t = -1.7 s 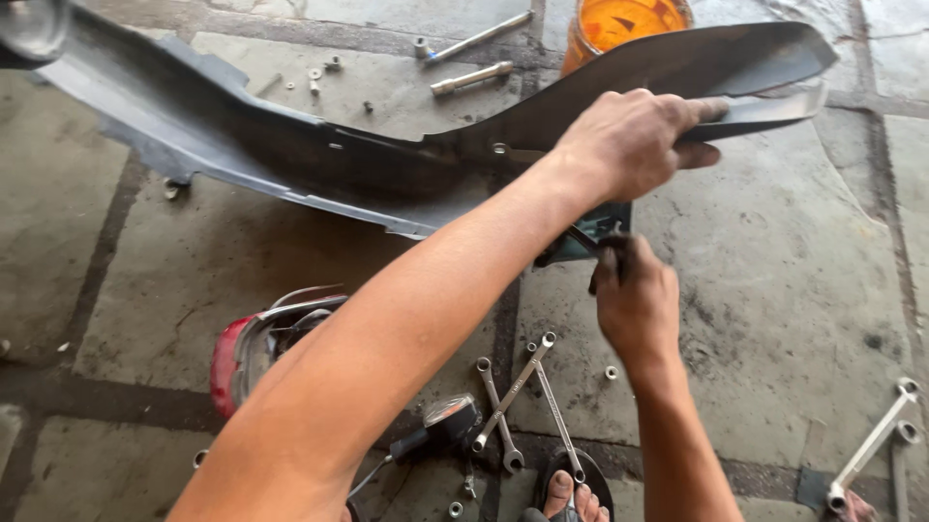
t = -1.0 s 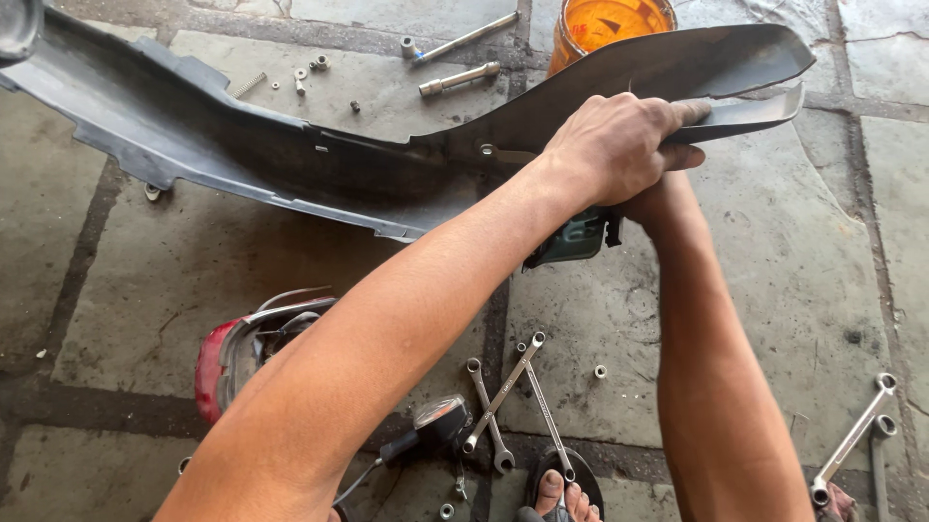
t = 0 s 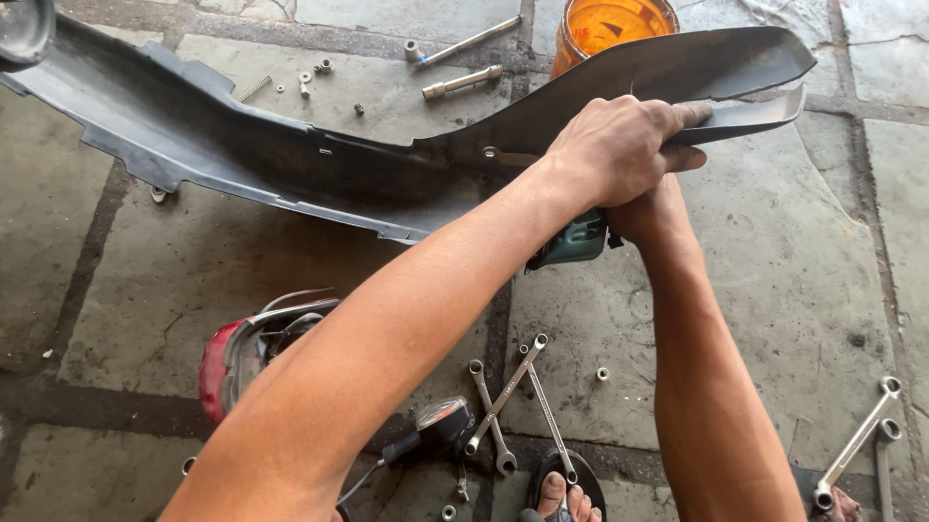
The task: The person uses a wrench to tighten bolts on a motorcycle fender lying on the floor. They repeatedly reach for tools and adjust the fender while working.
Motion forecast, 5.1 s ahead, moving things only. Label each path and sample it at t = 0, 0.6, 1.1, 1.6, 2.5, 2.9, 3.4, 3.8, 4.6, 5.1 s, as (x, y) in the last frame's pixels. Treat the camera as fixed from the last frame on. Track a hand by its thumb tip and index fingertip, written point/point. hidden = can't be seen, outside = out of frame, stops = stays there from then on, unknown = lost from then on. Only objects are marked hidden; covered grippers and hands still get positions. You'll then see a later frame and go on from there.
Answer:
small combination wrench: hidden hidden hidden hidden (613, 229) hidden hidden hidden (584, 243) hidden
right hand: (600, 173)/(606, 161) (580, 245)/(592, 240) (608, 182)/(600, 177) (592, 228)/(596, 212) (654, 237)/(639, 221) (642, 191)/(650, 198) (625, 166)/(643, 169) (612, 158)/(642, 139) (600, 239)/(599, 234) (635, 186)/(636, 201)

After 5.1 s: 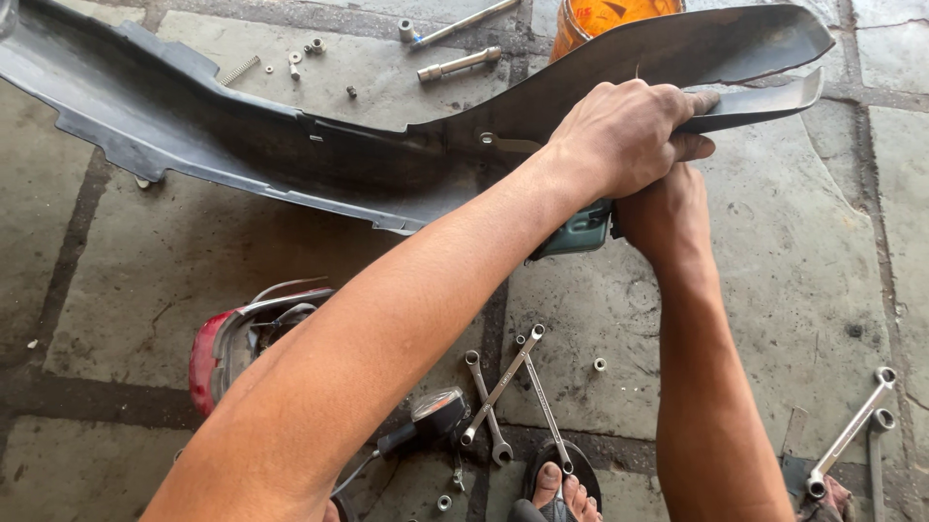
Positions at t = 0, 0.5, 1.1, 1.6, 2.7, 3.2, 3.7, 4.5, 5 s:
small combination wrench: hidden hidden (572, 232) hidden hidden (593, 224) hidden hidden hidden
left hand: (713, 145)/(717, 98) (709, 143)/(711, 94) (707, 144)/(712, 98) (709, 142)/(711, 94) (707, 142)/(708, 96) (700, 137)/(705, 95) (707, 139)/(708, 91) (702, 135)/(704, 90) (705, 131)/(703, 84)
right hand: (626, 170)/(627, 186) (605, 154)/(609, 152) (583, 235)/(584, 222) (612, 171)/(614, 183) (597, 177)/(603, 172) (614, 225)/(611, 215) (608, 152)/(610, 148) (612, 186)/(611, 198) (579, 200)/(586, 193)

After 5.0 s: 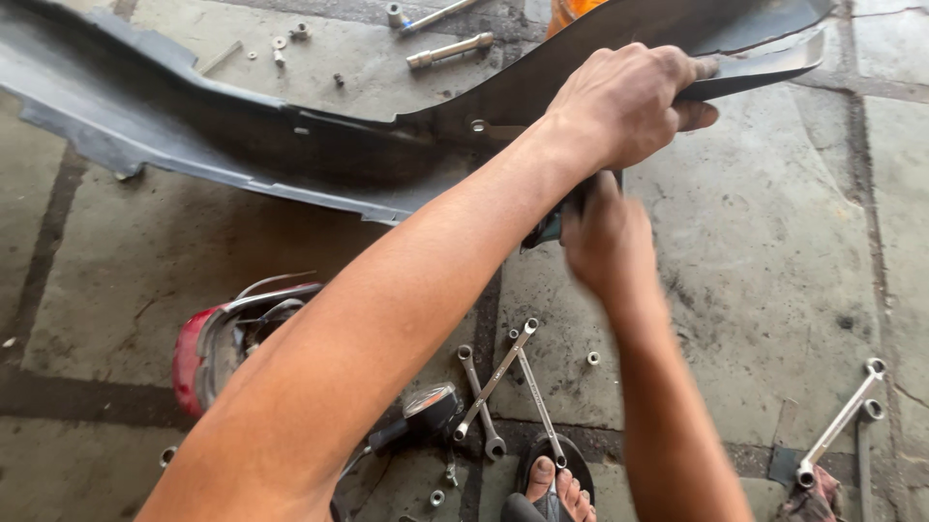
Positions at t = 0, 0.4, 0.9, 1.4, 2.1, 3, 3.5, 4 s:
small combination wrench: hidden hidden hidden (573, 222) hidden (602, 190) hidden hidden
right hand: (576, 186)/(584, 178) (630, 177)/(627, 186) (616, 143)/(621, 146) (586, 232)/(589, 230) (591, 144)/(600, 134) (625, 191)/(621, 181) (615, 156)/(618, 170) (569, 199)/(572, 196)

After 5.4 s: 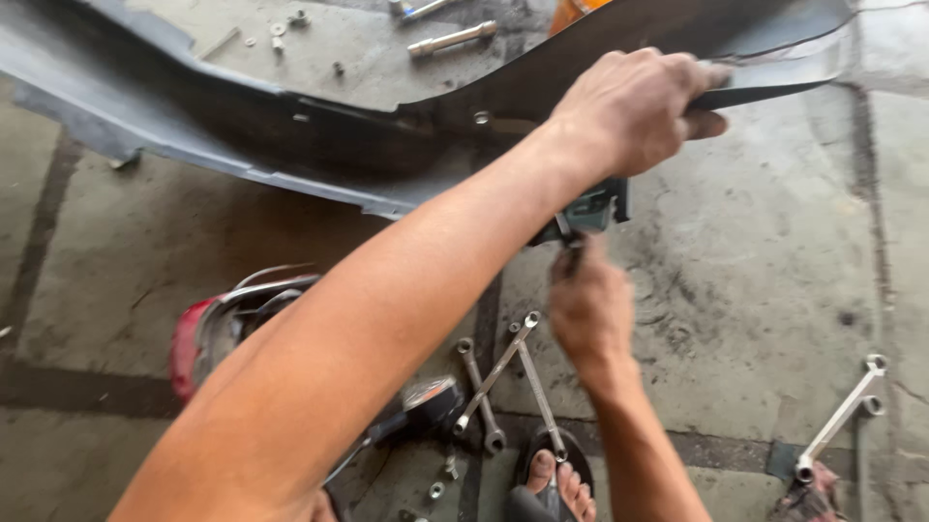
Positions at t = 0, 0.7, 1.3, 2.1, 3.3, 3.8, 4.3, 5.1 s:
black motorcycle fender: (412, 149) (415, 151) (411, 146) (413, 147) (412, 143) (411, 139) (419, 134) (419, 127)
small combination wrench: (566, 232) hidden hidden (585, 208) (602, 182) (603, 225) (563, 301) (563, 301)
double-ended ring wrench: (496, 371) (496, 371) (496, 371) (496, 371) (496, 371) (496, 371) (496, 371) (494, 350)
left hand: (714, 119)/(717, 82) (723, 117)/(720, 68) (721, 112)/(721, 62) (724, 111)/(725, 64) (719, 118)/(723, 69) (730, 101)/(729, 51) (725, 108)/(720, 76) (723, 110)/(722, 78)
right hand: (569, 242)/(575, 239) (586, 160)/(585, 164) (610, 179)/(603, 186) (612, 216)/(610, 218) (608, 205)/(602, 211) (634, 255)/(625, 249) (569, 355)/(589, 336) (506, 354)/(492, 337)

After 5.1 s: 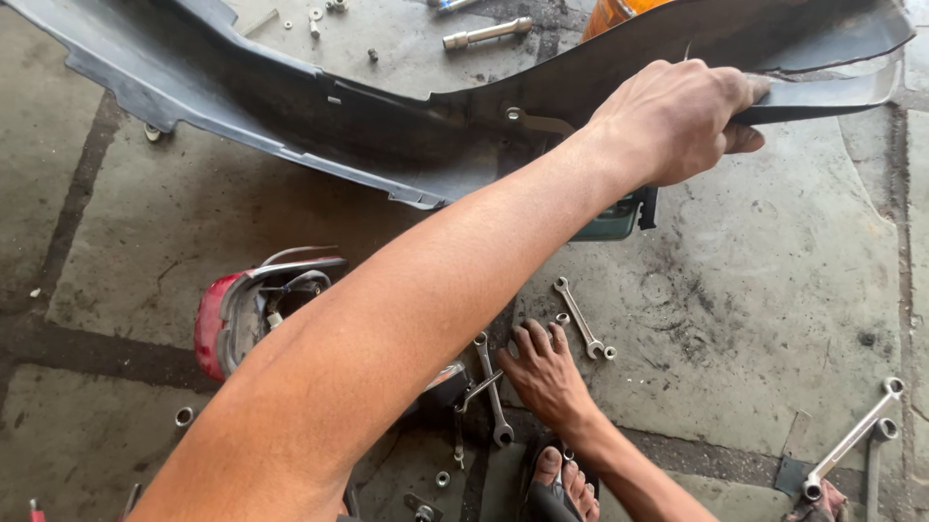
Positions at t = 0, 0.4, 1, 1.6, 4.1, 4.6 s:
double-ended ring wrench: (508, 367) (665, 281) (668, 202) (668, 194) hidden hidden
left hand: (758, 136)/(758, 103) (762, 129)/(762, 99) (755, 133)/(761, 87) (754, 132)/(753, 85) outside outside
right hand: (519, 369)/(507, 351) (680, 348)/(671, 295) (697, 217)/(720, 232) (697, 211)/(712, 227) unknown

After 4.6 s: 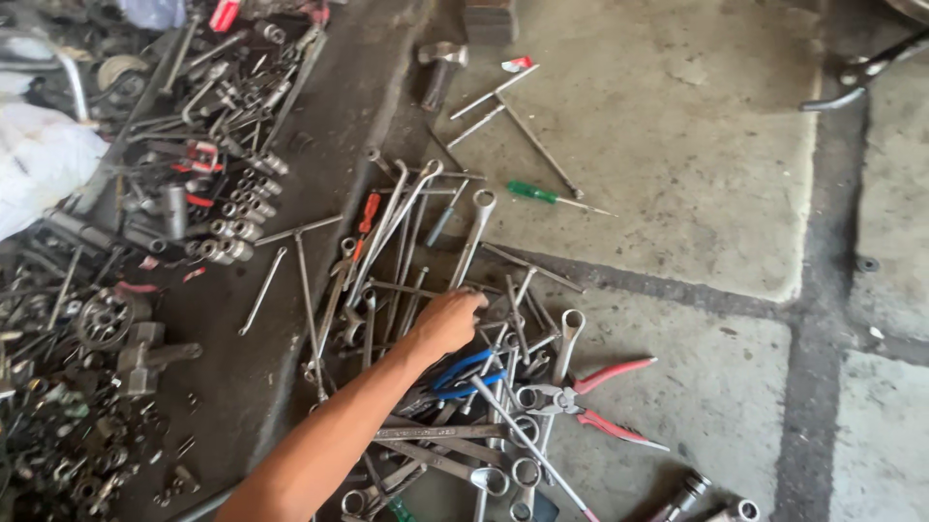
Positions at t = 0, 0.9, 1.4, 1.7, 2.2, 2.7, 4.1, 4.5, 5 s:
left hand: (471, 312)/(481, 301) outside unknown

